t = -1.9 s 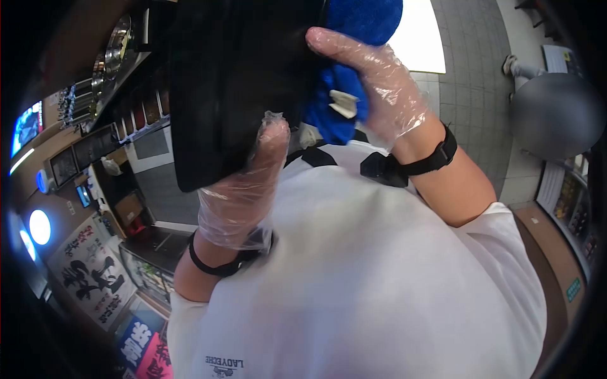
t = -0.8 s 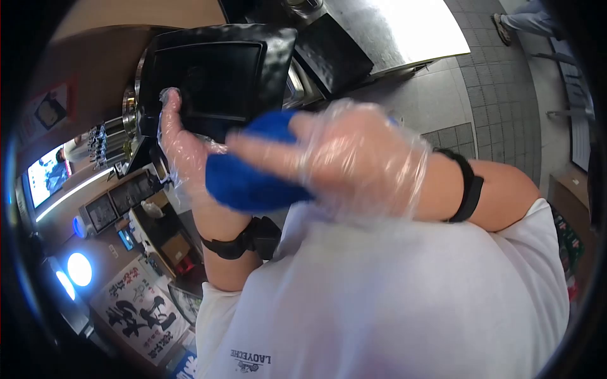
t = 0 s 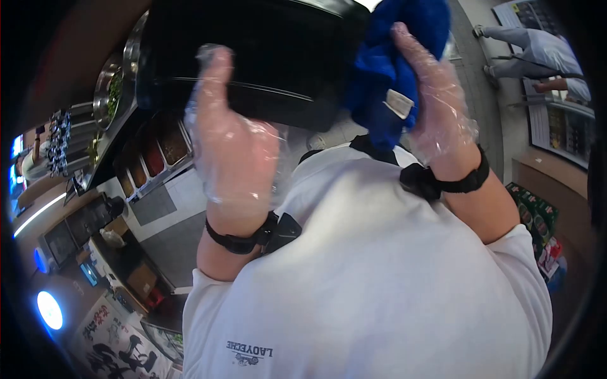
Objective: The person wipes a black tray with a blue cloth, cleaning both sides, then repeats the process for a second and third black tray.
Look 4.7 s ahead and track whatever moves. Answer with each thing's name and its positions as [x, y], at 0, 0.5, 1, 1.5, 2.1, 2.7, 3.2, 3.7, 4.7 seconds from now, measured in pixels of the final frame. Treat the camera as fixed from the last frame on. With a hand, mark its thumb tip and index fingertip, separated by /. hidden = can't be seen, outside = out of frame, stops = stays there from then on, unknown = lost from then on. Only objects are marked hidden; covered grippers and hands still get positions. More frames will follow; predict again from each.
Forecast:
blue cloth: [391, 68] [510, 115] [509, 91] [494, 137] [489, 136] [348, 186] [305, 150] outside [473, 75]
black rectangular tray: [251, 57] [450, 64] [457, 89] [478, 86] [454, 60] [247, 67] [168, 97] [336, 42] [437, 28]
left hand: [244, 63]/[231, 46] [363, 34]/[358, 11] [457, 114]/[458, 76] [486, 149]/[486, 105] [466, 147]/[444, 111] [299, 187]/[246, 97] [230, 183]/[168, 127] [298, 143]/[275, 88] [448, 69]/[431, 54]
right hand: [388, 38]/[368, 29] [522, 86]/[485, 48] [513, 99]/[521, 75] [494, 137]/[499, 111] [479, 169]/[495, 89] [390, 201]/[345, 139] [339, 153]/[264, 50] [415, 23]/outside [466, 116]/[487, 67]

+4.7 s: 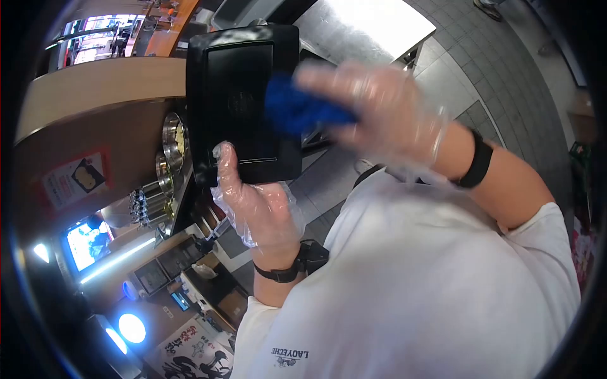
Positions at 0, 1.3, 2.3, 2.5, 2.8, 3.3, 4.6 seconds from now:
blue cloth: [299, 106] [452, 100] [443, 121] [449, 133] [463, 146] [477, 150] [474, 132]
black rectangular tray: [242, 104] [254, 74] [262, 75] stops
black rectangular tray: [332, 83] [332, 83] [332, 83] [332, 83] [332, 83] [324, 87] [274, 121]
left hand: [230, 152]/[240, 134] [267, 75]/[262, 64] [292, 79]/[286, 72] [298, 82]/[294, 73] [294, 79]/[289, 73] [315, 101]/[306, 105] [268, 139]/[269, 136]
right hand: [335, 138]/[298, 90] [449, 100]/[443, 76] [439, 124]/[442, 101] [446, 136]/[450, 113] [458, 149]/[464, 128] [472, 155]/[477, 136] [469, 133]/[468, 114]

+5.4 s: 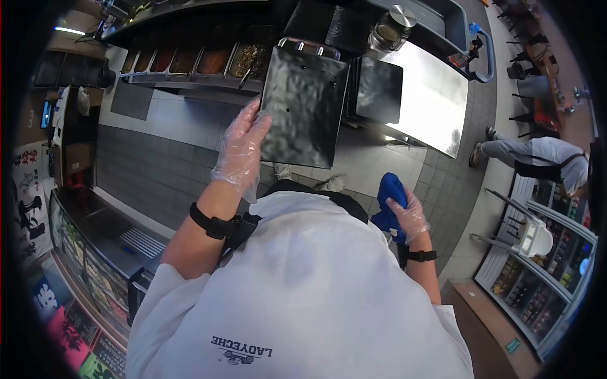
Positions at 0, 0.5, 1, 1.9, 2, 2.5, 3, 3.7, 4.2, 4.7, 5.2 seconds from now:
blue cloth: [390, 199] [359, 206] [362, 215] [427, 147] [431, 140] [438, 149] [443, 132] [455, 89] [433, 76] [357, 59] [279, 68]
black rectangular tray: [302, 107] [264, 108] [280, 109] [360, 102] [369, 104] [331, 108] [351, 101] [416, 112] [399, 93] [309, 102] [241, 124]
left hand: [263, 114]/[262, 100] [235, 111]/[239, 101] [247, 108]/[253, 108] [340, 107]/[329, 109] [352, 110]/[334, 109] [316, 115]/[289, 120] [320, 145]/[323, 113] [375, 128]/[375, 101] [358, 99]/[348, 108] [266, 117]/[261, 122] [213, 145]/[218, 141]
right hand: [385, 197]/[393, 182] [351, 202]/[367, 188] [355, 215]/[372, 202] [428, 152]/[430, 129] [435, 148]/[436, 122] [440, 152]/[439, 133] [448, 137]/[444, 116] [456, 109]/[463, 79] [440, 97]/[439, 65] [373, 74]/[353, 37] [312, 95]/[261, 62]

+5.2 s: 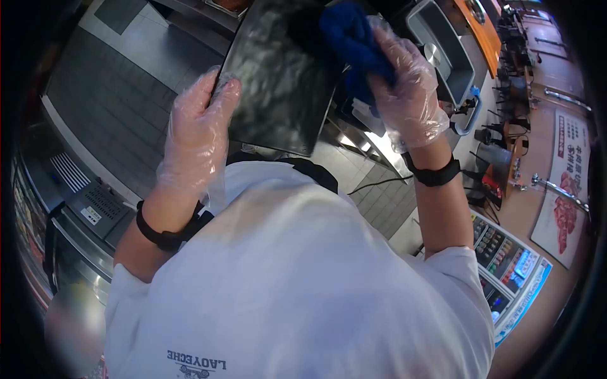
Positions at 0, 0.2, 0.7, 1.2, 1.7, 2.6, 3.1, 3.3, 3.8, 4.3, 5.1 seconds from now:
blue cloth: [356, 47] [250, 125] [252, 104] [302, 129] [434, 192] [436, 237] [453, 196] [416, 191] [368, 128] [378, 115] [418, 188]
black rectangular tray: [280, 76] [261, 63] [271, 53] [329, 92] [378, 170] [430, 211] [414, 198] [435, 187] [358, 185] [335, 152] [380, 174]
left hand: [237, 82]/[236, 81] [214, 80]/[217, 78] [217, 84]/[224, 65] [271, 106]/[284, 86] [347, 169]/[365, 141] [419, 215]/[418, 183] [408, 206]/[412, 178] [399, 201]/[407, 173] [351, 176]/[354, 140] [333, 157]/[341, 128] [378, 171]/[385, 161]
right hand: [361, 86]/[352, 32] [299, 157]/[253, 116] [286, 142]/[255, 90] [313, 173]/[310, 125] [438, 187]/[452, 167] [448, 233]/[440, 207] [435, 206]/[469, 192] [401, 215]/[440, 190] [380, 159]/[409, 118] [373, 145]/[411, 92] [407, 198]/[438, 179]

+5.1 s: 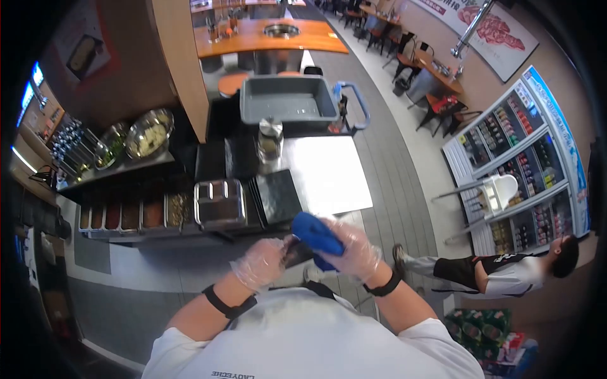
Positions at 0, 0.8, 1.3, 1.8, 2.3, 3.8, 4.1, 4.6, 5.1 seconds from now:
blue cloth: [318, 237] [331, 233] [334, 223] [287, 287] [249, 314] [362, 324] [358, 326] [334, 282] [236, 306]
black rectangular tray: [296, 252] [321, 256] [310, 260] [280, 295] [246, 320] [344, 339] [334, 336] [289, 288] [290, 285]
left hand: [291, 253]/[292, 241] [315, 255]/[311, 250] [297, 271]/[288, 268] [279, 293]/[278, 287] [243, 321]/[244, 316] [334, 339]/[337, 333] [333, 331]/[336, 325] [279, 291]/[280, 282] [261, 318]/[264, 311]
right hand: [323, 248]/[321, 218] [336, 249]/[326, 214] [338, 236]/[331, 207] [297, 295]/[278, 274] [257, 324]/[236, 299] [359, 339]/[361, 312] [354, 338]/[362, 315] [315, 299]/[338, 264] [250, 305]/[241, 287]

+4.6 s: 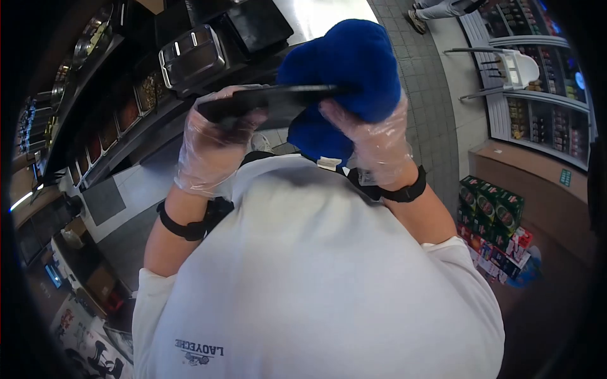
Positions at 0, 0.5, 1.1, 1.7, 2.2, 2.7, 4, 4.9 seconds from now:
blue cloth: [346, 76] [188, 145] [321, 79] [415, 56] [340, 95] [212, 186] [338, 201] [354, 193]
black rectangular tray: [275, 102] [278, 101] [281, 100] [341, 76] [278, 119] [194, 201] hidden hidden
left hand: [260, 111]/[259, 95] [234, 159]/[236, 143] [286, 99]/[287, 84] [331, 86]/[324, 73] [258, 139]/[262, 117] [207, 203]/[191, 190] [307, 199]/[308, 189] [315, 205]/[315, 191]
right hand: [319, 108]/[348, 48] [213, 140]/[186, 107] [316, 105]/[314, 66] [406, 70]/[405, 42] [336, 108]/[317, 80] [221, 204]/[198, 183] [339, 212]/[325, 190] [356, 205]/[343, 186]

